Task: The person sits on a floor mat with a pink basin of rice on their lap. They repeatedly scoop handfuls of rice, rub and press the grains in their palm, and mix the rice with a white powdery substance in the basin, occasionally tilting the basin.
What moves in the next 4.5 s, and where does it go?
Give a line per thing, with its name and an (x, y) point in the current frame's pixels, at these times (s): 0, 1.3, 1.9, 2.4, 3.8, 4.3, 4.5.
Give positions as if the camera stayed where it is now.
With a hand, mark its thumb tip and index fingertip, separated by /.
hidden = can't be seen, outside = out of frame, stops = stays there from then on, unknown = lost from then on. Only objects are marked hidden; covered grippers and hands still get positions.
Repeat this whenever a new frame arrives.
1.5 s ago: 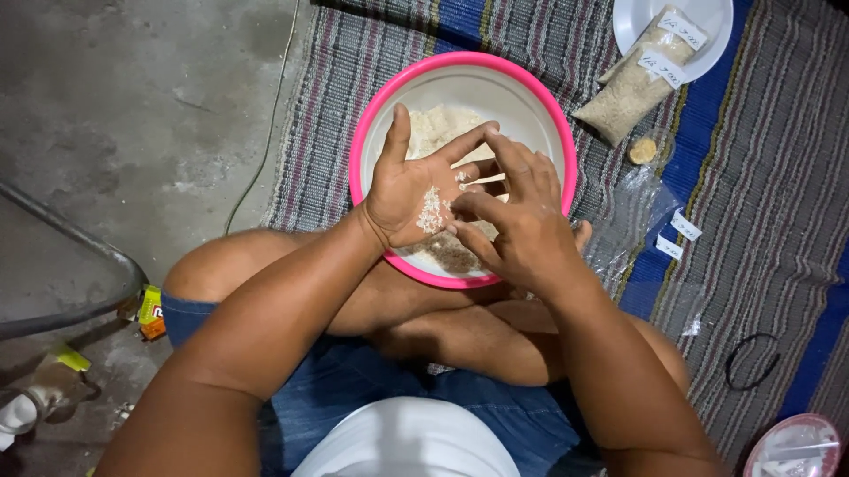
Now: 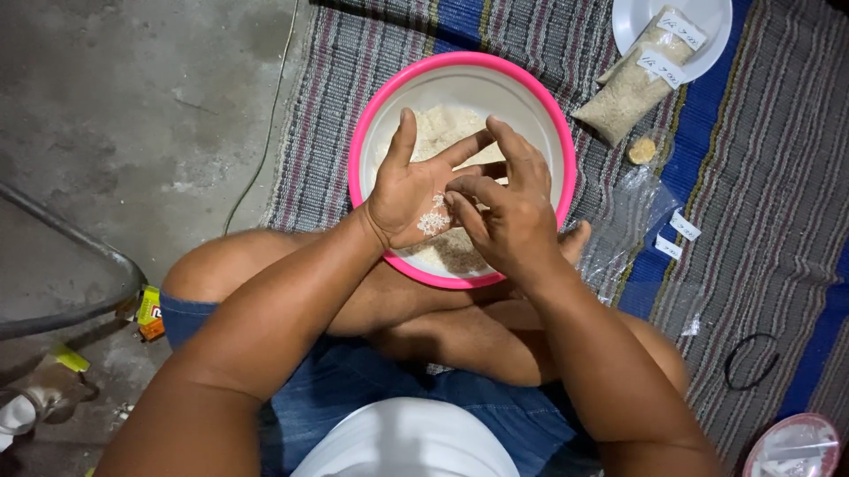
left hand: (396, 107)/(503, 125) (385, 105)/(500, 124) (399, 121)/(494, 142) (404, 122)/(495, 144) (416, 130)/(496, 152) (490, 174)/(496, 151) (501, 186)/(495, 158)
right hand: (452, 191)/(453, 187) (462, 195)/(457, 186) (443, 199)/(447, 194) (443, 190)/(453, 197) (452, 194)/(461, 189) (620, 146)/(630, 144) (697, 142)/(696, 145)

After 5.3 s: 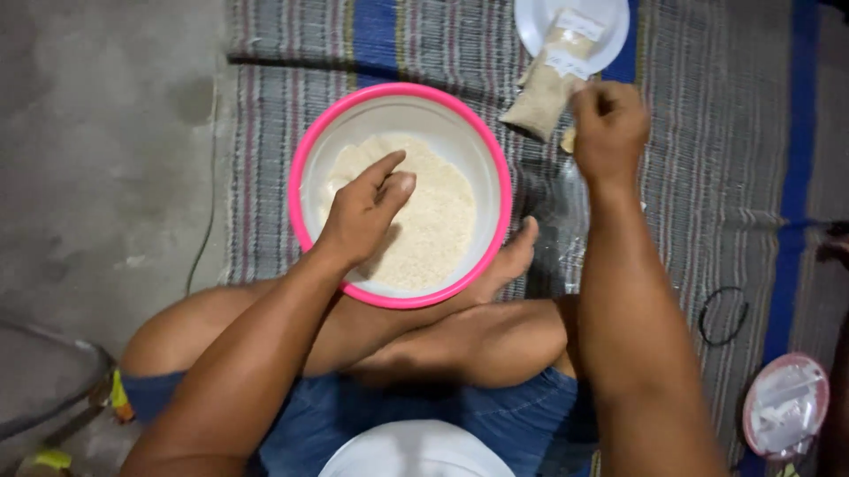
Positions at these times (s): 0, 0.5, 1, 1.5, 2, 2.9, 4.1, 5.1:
left hand: (411, 183)/(401, 158) (383, 172)/(378, 150) (373, 166)/(373, 145) (373, 164)/(373, 145) (364, 160)/(372, 145) (316, 157)/(397, 149) (305, 167)/(408, 146) (319, 169)/(412, 147)
right hand: (583, 92)/(581, 106) (434, 223)/(453, 240) (442, 209)/(444, 202) (404, 259)/(383, 257) (388, 236)/(378, 220) (378, 230)/(367, 211) (426, 216)/(414, 204) (415, 250)/(391, 224)

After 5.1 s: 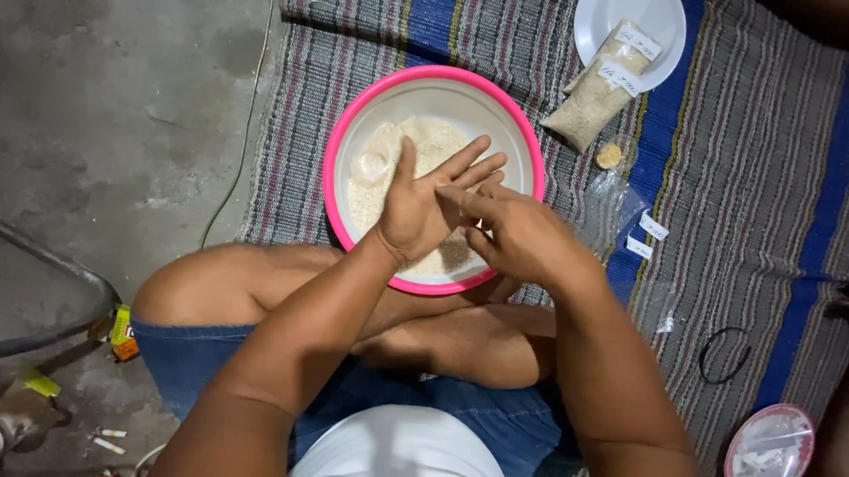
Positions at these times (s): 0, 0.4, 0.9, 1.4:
right hand: (469, 238)/(449, 209) (464, 229)/(449, 215) (452, 205)/(448, 191) (464, 200)/(460, 191)

